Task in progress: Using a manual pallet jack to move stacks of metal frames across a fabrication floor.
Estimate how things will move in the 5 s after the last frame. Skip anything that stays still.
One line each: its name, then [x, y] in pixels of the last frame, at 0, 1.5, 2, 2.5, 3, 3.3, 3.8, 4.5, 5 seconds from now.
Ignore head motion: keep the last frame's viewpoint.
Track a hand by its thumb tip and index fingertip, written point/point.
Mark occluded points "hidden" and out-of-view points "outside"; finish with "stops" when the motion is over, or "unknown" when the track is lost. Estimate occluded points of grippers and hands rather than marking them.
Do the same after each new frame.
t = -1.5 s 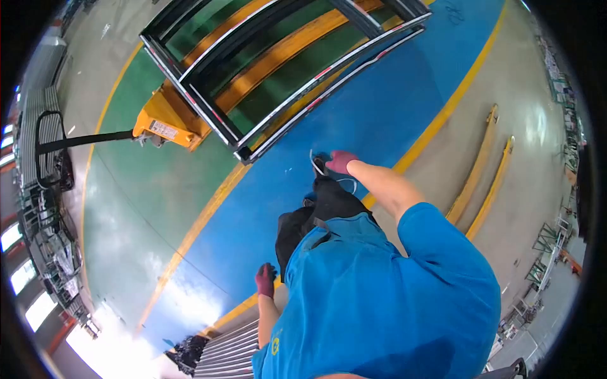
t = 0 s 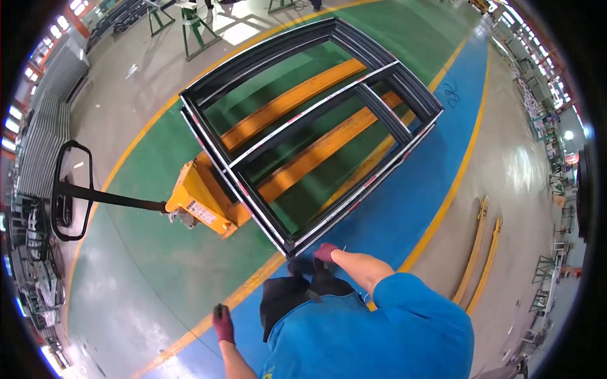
yellow pallet jack with black handle: [207, 197] [187, 208] [182, 206] [174, 208] [174, 209] [182, 205] [199, 207] stops
thin white strap: [344, 250] [329, 289] stops
left hand: [225, 309]/[223, 305] [65, 208]/[62, 214] [60, 208]/[58, 218] [60, 211]/[59, 222] [63, 189]/[62, 198] [65, 185]/[68, 193] [68, 185]/[70, 191] [65, 189]/[65, 197] [66, 180]/[68, 188]
right hand: [313, 260]/[317, 254] [291, 270]/[297, 270] [290, 271]/[290, 274] [305, 281]/[307, 285] [297, 274]/[299, 277] [296, 280]/[299, 278] [291, 274]/[293, 280] [313, 140]/[330, 136] outside

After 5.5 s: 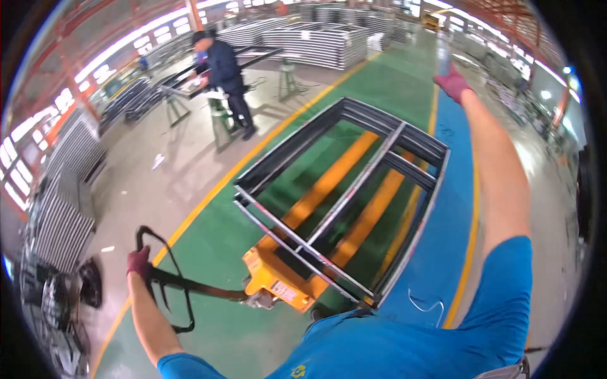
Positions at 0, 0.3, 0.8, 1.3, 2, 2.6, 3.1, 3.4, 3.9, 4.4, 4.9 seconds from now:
yellow pallet jack with black handle: [282, 277] [274, 282] [274, 278] [268, 280] [277, 281] [288, 279] [290, 280] [288, 281] [289, 279] [284, 281] [289, 278]
right hand: [426, 77]/[437, 61] [418, 77]/[431, 60] [405, 126]/[413, 104] [365, 263]/[370, 248] [371, 298]/[379, 290] [367, 304]/[375, 301] [368, 299]/[375, 297] [368, 305]/[374, 302] [370, 307]/[376, 304] [363, 303]/[370, 302] [364, 304]/[369, 303]

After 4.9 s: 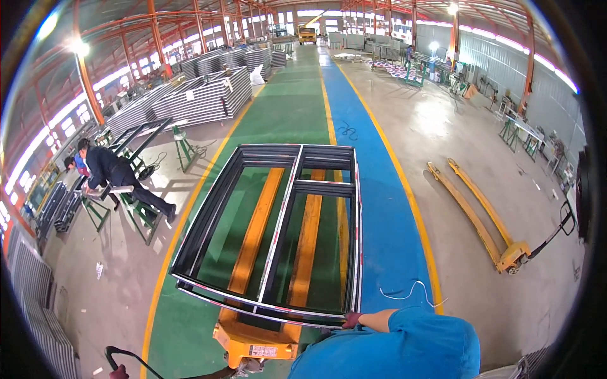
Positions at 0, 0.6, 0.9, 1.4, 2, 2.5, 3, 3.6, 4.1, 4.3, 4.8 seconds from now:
yellow pallet jack with black handle: [258, 338] [254, 336] [249, 341] [248, 341] [248, 344] [251, 340] [257, 338] [264, 329] [254, 334] [258, 331] [250, 329]
left hand: [123, 364]/[127, 372] [122, 367]/[118, 368] [122, 367]/[126, 376] [122, 367]/[127, 376] [122, 368]/[128, 378] [124, 365]/[129, 373] [119, 376]/[114, 369] [119, 370]/[117, 362] outside outside [117, 376]/[122, 376]
right hand: [341, 330]/[347, 325] [340, 330]/[349, 327] [343, 331]/[348, 322] [345, 331]/[349, 323] [346, 331]/[351, 326] [348, 332]/[353, 324] [341, 334]/[345, 328] [345, 342]/[353, 338] [322, 332]/[328, 328] [323, 334]/[328, 327] [278, 354]/[280, 345]

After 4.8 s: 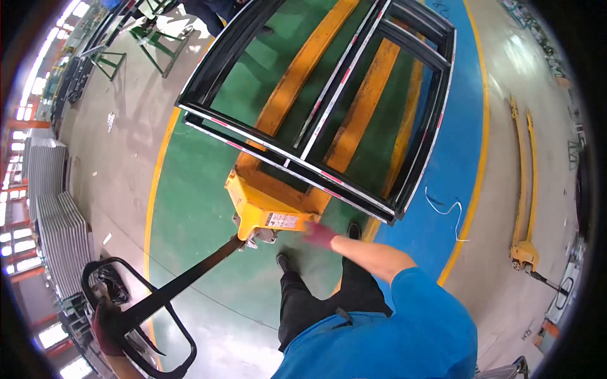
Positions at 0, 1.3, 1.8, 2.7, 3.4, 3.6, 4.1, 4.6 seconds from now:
yellow pallet jack with black handle: [272, 201] [179, 351] [175, 349] [176, 372] outside outside outside outside
left hand: [101, 305]/[107, 299] [153, 343]/[160, 346] [147, 339]/[153, 344] [153, 361]/[158, 363] outside outside outside outside
right hand: [299, 240]/[304, 224] [197, 378]/[203, 376] [189, 374]/[193, 372] outside outside outside outside outside

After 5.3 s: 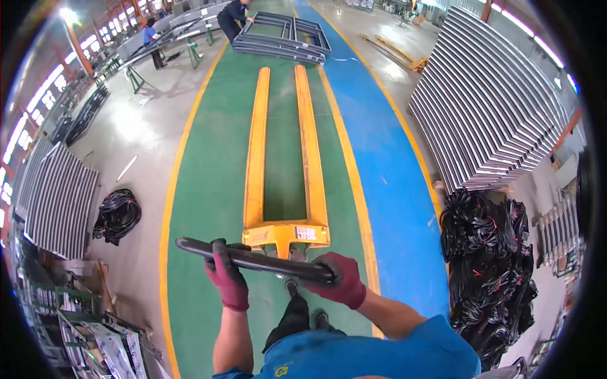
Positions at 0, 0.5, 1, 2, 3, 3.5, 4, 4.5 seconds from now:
yellow pallet jack with black handle: [285, 230] [251, 340] outside outside [131, 338] [117, 275] [109, 224] [108, 176]
left hand: [217, 245]/[225, 241] [194, 343]/[199, 333] [151, 371]/[160, 364] outside [85, 358]/[86, 353] [57, 300]/[57, 297] [50, 240]/[52, 237] [49, 183]/[54, 182]
right hand: [303, 285]/[315, 266] outside/[294, 370] outside outside/[237, 377] [92, 307]/[93, 306] [63, 253]/[66, 250] [60, 213]/[64, 210] [68, 162]/[72, 162]

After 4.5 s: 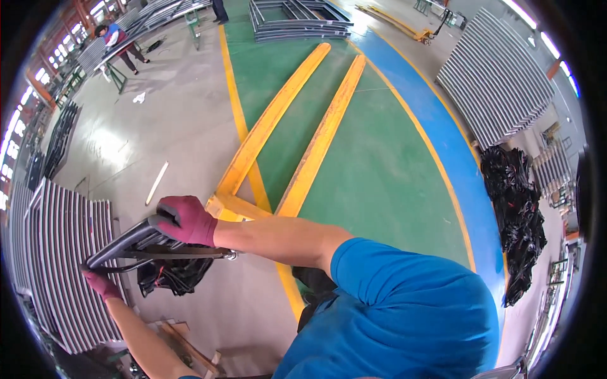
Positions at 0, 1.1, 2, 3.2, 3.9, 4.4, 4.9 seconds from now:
yellow pallet jack with black handle: [245, 208] [225, 103] [330, 151] [519, 266] [545, 296] [535, 335] [516, 344]
left hand: [82, 269]/[87, 260] [88, 169]/[99, 167] [346, 262]/[328, 274] [519, 307]/[514, 310] [530, 333]/[532, 332] [518, 359]/[521, 360] outside
right hand: [157, 226]/[165, 220] [172, 120]/[179, 121] [367, 211]/[364, 198] [531, 255]/[528, 257] [546, 299]/[546, 295] [533, 341]/[538, 334] [519, 364]/[522, 361]

